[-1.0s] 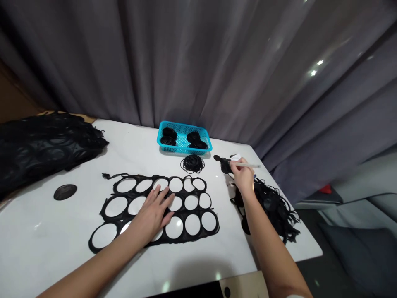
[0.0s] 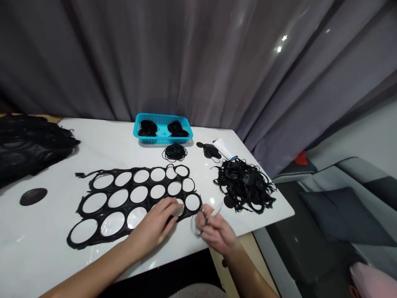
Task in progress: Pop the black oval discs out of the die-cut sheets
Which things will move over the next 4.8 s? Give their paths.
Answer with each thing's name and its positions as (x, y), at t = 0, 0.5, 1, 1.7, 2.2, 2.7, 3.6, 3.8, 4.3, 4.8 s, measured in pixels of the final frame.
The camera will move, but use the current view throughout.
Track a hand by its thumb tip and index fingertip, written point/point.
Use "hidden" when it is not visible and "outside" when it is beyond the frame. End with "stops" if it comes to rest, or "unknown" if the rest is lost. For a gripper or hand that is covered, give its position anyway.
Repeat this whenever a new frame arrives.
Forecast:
white pen-shaped picking tool: (213, 215) (209, 205) (202, 222) (192, 203) (193, 213) (213, 171) (184, 208) (196, 166) (179, 178) (171, 191)
bunch of thin black rings: (198, 223) (204, 196) (201, 198) (190, 198) (183, 204) (195, 176) (182, 187) (190, 166) (164, 189) (161, 191)
left hand: (177, 218)/(186, 209) (186, 232)/(192, 213) (183, 231)/(192, 214) (172, 241)/(177, 221) (171, 240)/(178, 220) (170, 238)/(176, 219) (171, 222)/(174, 202) (171, 222)/(174, 202) (156, 224)/(157, 205) (154, 225)/(158, 205)
right hand: (209, 218)/(209, 218) (195, 208)/(198, 212) (195, 212)/(191, 212) (180, 208)/(184, 210) (178, 220)/(179, 224) (197, 172)/(202, 177) (177, 201)/(174, 203) (195, 169)/(195, 173) (162, 188)/(169, 189) (158, 200)/(163, 202)

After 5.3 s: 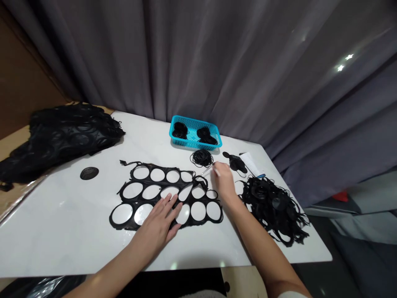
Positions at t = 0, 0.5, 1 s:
white pen-shaped picking tool: (208, 170) (212, 183) (209, 201)
bunch of thin black rings: (190, 193) (188, 196) (187, 214)
left hand: (178, 222)/(184, 205) (185, 199)/(187, 193) (180, 199)/(180, 190)
right hand: (213, 173)/(212, 177) (194, 191)/(201, 193) (199, 206)/(202, 205)

